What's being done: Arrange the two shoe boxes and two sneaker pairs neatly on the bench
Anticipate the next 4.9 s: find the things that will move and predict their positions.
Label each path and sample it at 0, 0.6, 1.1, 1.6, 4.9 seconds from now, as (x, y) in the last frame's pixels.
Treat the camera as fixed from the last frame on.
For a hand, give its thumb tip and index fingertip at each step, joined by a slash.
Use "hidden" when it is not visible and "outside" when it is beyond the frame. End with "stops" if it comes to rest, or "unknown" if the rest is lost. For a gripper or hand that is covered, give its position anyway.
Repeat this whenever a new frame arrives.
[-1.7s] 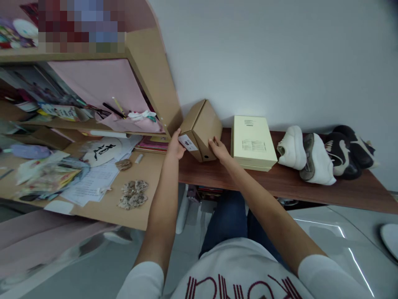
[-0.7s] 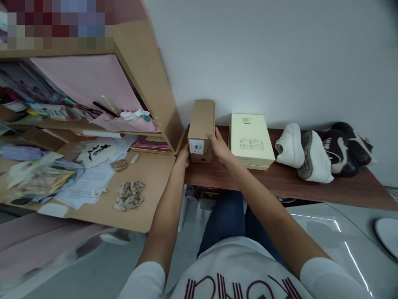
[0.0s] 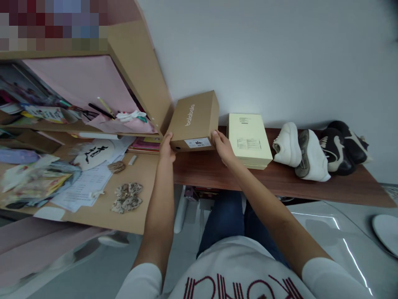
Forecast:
brown cardboard shoe box: (193, 121) (196, 131) (197, 136) (200, 135) (197, 134)
pale yellow shoe box: (249, 140) (249, 140) (249, 140) (249, 140) (242, 134)
left hand: (172, 132)/(173, 132) (179, 139)/(177, 135) (182, 142)/(179, 138) (190, 129)/(181, 121) (232, 145)/(222, 136)
right hand: (213, 133)/(212, 129) (213, 141)/(209, 143) (214, 145)/(208, 147) (216, 135)/(220, 130) unknown

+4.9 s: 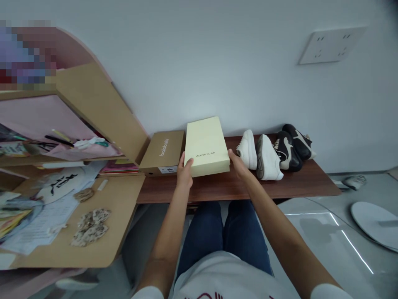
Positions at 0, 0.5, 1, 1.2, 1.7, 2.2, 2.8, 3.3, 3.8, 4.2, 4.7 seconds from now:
white sneaker: (248, 149) (248, 149) (248, 149) (248, 149) (248, 149) (248, 149) (248, 149) (243, 150) (231, 148) stops
white sneaker: (269, 159) (269, 159) (269, 159) (269, 159) (269, 159) (269, 159) (269, 157) (265, 150) (252, 148) (248, 148) (248, 148)
left hand: (193, 158)/(185, 151) (193, 162)/(185, 155) (193, 164)/(186, 158) (193, 164)/(186, 158) (203, 164)/(196, 151) (243, 169)/(238, 156) (247, 163)/(243, 161) (248, 162)/(243, 155) (241, 163)/(238, 157) (240, 161)/(239, 156) (237, 162)/(237, 157)

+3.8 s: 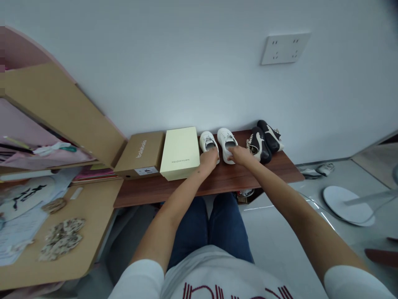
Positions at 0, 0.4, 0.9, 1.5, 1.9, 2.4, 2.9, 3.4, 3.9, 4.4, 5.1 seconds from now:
black sneaker with cream stripe: (259, 145) (259, 145) (259, 145) (259, 145) (259, 145) (259, 143) (244, 139) stops
black sneaker with cream stripe: (271, 136) (271, 136) (271, 136) (271, 136) (271, 136) (270, 135) (268, 135) (260, 136) (258, 137) (256, 137) (259, 136)
left hand: (218, 159)/(216, 153) (217, 158)/(216, 153) (214, 159)/(214, 154) (238, 154)/(234, 148) (257, 162)/(252, 153) (264, 162)/(258, 159) (259, 158)/(254, 152) (252, 159)/(252, 154) (251, 159)/(252, 153) (251, 158)/(253, 153) (252, 154)/(255, 149)
right hand: (229, 160)/(230, 155) (225, 160)/(226, 156) (225, 161)/(224, 156) (241, 151)/(241, 148) (272, 149)/(273, 145) (269, 151)/(275, 147) (263, 150)/(266, 144) (259, 155)/(260, 148) (259, 157)/(259, 149) (260, 157)/(257, 148) (257, 155)/(255, 148)

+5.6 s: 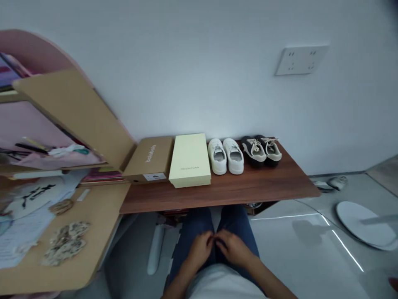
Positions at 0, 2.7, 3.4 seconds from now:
brown cardboard shoe box: (150, 159) (136, 173) (152, 156)
right hand: (222, 246)/(215, 240) (140, 210)/(143, 189) (211, 232)/(209, 226)

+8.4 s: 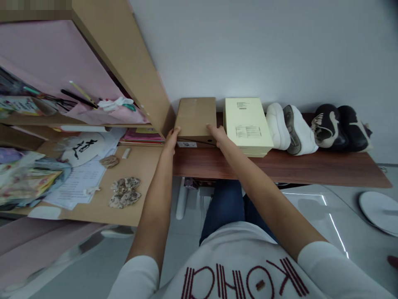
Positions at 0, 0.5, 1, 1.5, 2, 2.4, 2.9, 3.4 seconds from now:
brown cardboard shoe box: (196, 121) (196, 120) (188, 119) (194, 120) (193, 119) (201, 118) (194, 111) (191, 121)
left hand: (179, 127)/(179, 128) (179, 123)/(180, 127) (182, 120)/(171, 110) (191, 126)/(181, 117) (174, 132)/(179, 127) (187, 137)/(192, 136) (167, 131)/(173, 129) (169, 133)/(167, 129)

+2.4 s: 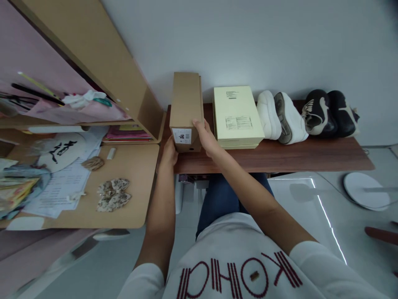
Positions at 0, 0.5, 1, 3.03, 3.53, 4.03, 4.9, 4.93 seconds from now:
brown cardboard shoe box: (187, 110) (179, 104) (177, 114) (182, 113) stops
pale yellow shoe box: (238, 116) (238, 116) (238, 116) (229, 110) (236, 114) (237, 116) (230, 124) (230, 124)
left hand: (174, 132)/(180, 130) (151, 127)/(158, 125) (154, 129)/(152, 125) (210, 127)/(206, 122) (229, 130)/(222, 122) (217, 142)/(215, 140) (212, 139)/(207, 136) (212, 139)/(207, 136)
right hand: (192, 120)/(199, 117) (203, 122)/(206, 115) (195, 129)/(199, 130) (254, 130)/(252, 124) (255, 126)/(241, 125) (259, 126)/(254, 115) (255, 140)/(244, 136) (254, 141)/(244, 136)

